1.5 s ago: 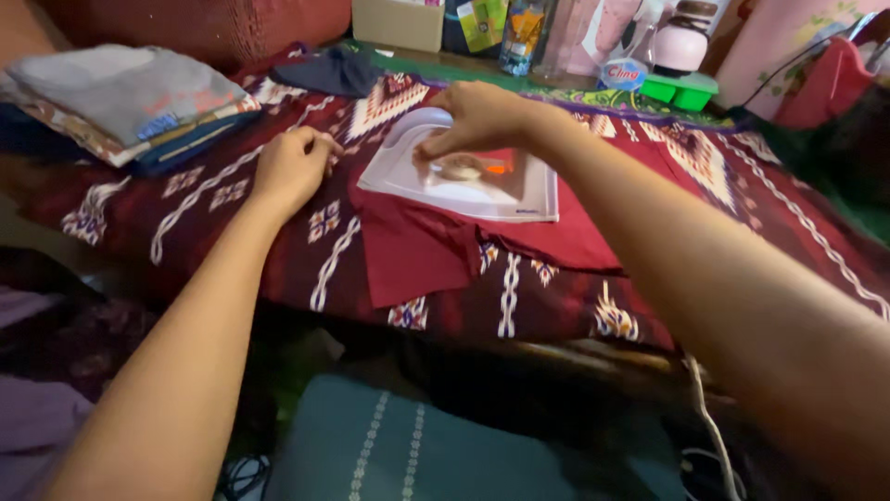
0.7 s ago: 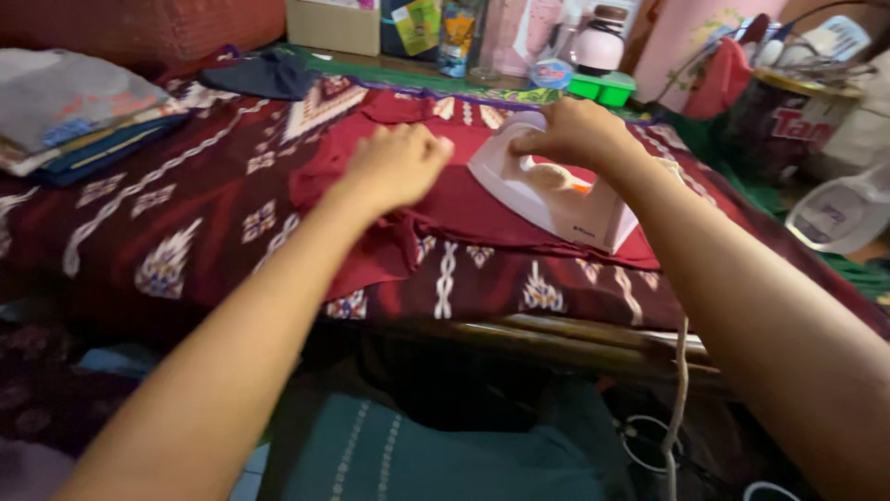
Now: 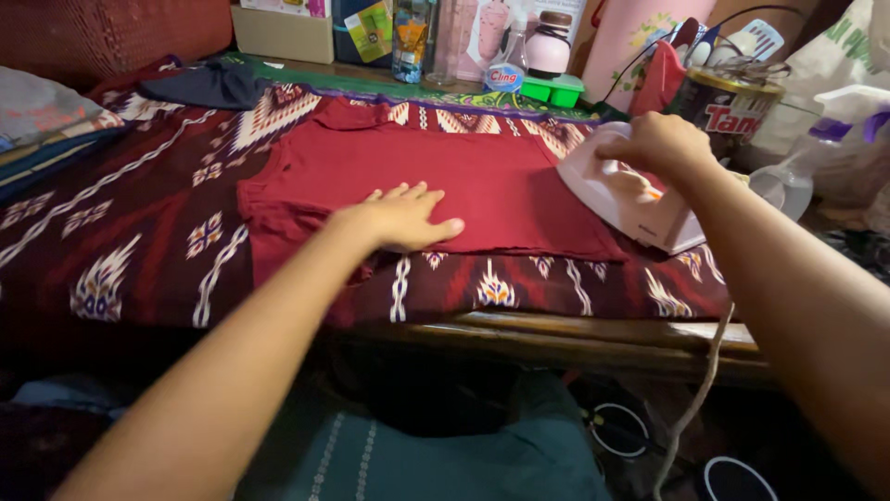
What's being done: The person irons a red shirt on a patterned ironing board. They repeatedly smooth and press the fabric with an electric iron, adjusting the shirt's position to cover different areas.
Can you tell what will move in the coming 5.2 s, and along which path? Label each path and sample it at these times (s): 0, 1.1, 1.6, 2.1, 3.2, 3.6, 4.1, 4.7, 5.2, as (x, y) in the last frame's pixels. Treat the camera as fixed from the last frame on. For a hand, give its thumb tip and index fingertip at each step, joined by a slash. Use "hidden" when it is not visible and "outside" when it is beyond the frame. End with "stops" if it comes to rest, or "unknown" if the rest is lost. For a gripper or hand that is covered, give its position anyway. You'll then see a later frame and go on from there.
white and lilac electric iron: (637, 192) (662, 192) (509, 125) (356, 133) (396, 142) (464, 165) (419, 145) stops
red short-sleeved shirt: (424, 192) (430, 235) (431, 250) (416, 264) (408, 256) (426, 255) (426, 260) (432, 268) (427, 263)
left hand: (462, 228)/(439, 188) (321, 163)/(311, 181) (298, 165)/(270, 161) (269, 169)/(248, 144) (274, 172)/(277, 158) (289, 135)/(268, 110) (299, 124)/(282, 126) (296, 129)/(274, 122) (288, 129)/(281, 123)
right hand: (602, 158)/(637, 156) (630, 148)/(668, 114) (478, 83)/(507, 83) (316, 108)/(353, 107) (350, 109)/(389, 121) (422, 137)/(458, 144) (384, 114)/(408, 117) (384, 115)/(411, 116) (387, 110)/(423, 122)

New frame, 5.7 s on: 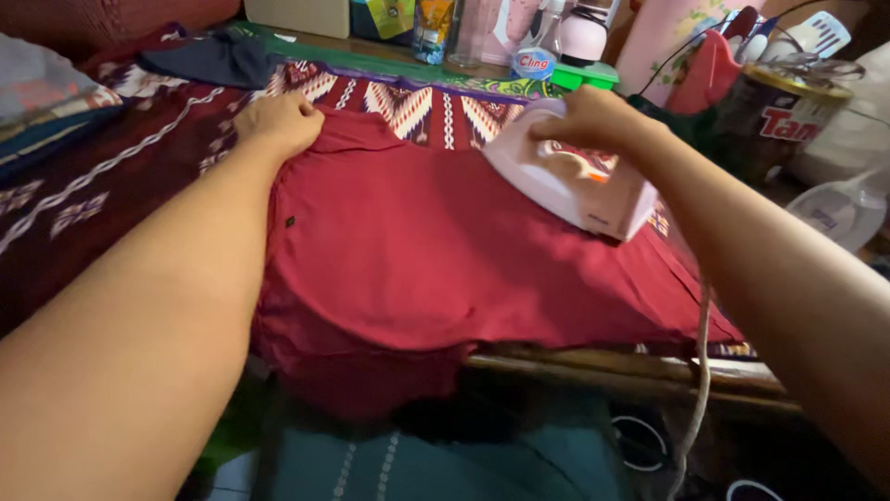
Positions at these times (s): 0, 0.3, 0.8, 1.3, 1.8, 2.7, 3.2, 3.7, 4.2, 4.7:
white and lilac electric iron: (573, 174) (665, 178) (707, 166) (707, 166) (707, 166) (707, 166) (695, 165) (456, 112) (380, 127) (380, 130)
red short-sleeved shirt: (452, 248) (454, 233) (447, 244) (443, 209) (444, 208) (448, 202) (445, 208) (440, 218) stops
left hand: (311, 114)/(308, 116) (328, 134)/(307, 112) (318, 121)/(279, 113) (316, 32)/(300, 20) (304, 158)/(309, 137) (300, 131)/(269, 117) (378, 167)/(354, 161) (322, 167)/(300, 164) (321, 201)/(258, 140) (317, 204)/(258, 141)
right hand: (537, 135)/(571, 145) (632, 136)/(664, 148) (597, 119)/(585, 102) (562, 133)/(570, 135) (588, 170)/(588, 157) (555, 162)/(565, 156) (661, 113)/(716, 117) (415, 81)/(431, 67) (332, 103)/(371, 80) (326, 108)/(365, 83)

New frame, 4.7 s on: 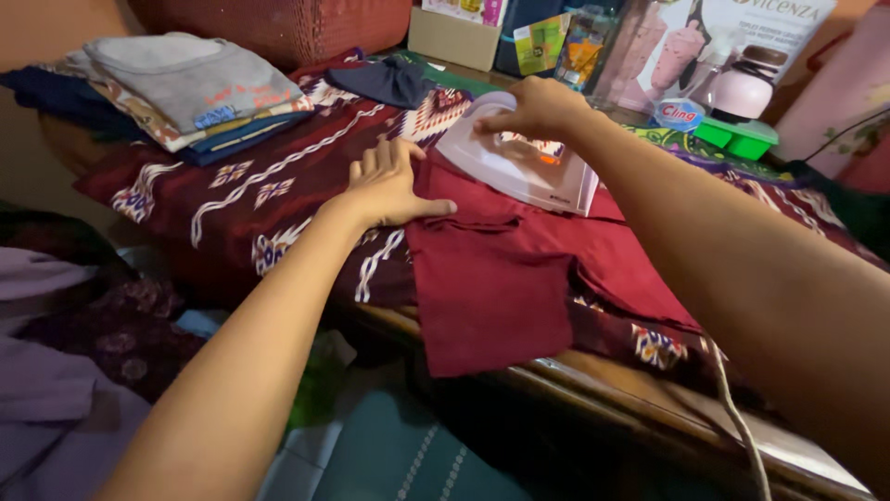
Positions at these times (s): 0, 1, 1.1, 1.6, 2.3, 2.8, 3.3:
white and lilac electric iron: (524, 157) (749, 233) (786, 245) (674, 214) (522, 188) (516, 191) (513, 189)
left hand: (452, 212)/(415, 150) (450, 217)/(443, 172) (449, 214)/(444, 173) (420, 196)/(441, 189) (356, 141)/(370, 125) (366, 145)/(377, 127) (365, 140)/(378, 124)
right hand: (479, 130)/(514, 113) (698, 194)/(747, 186) (734, 200)/(784, 210) (632, 183)/(659, 177) (482, 169)/(495, 160) (465, 173)/(484, 136) (462, 173)/(482, 149)

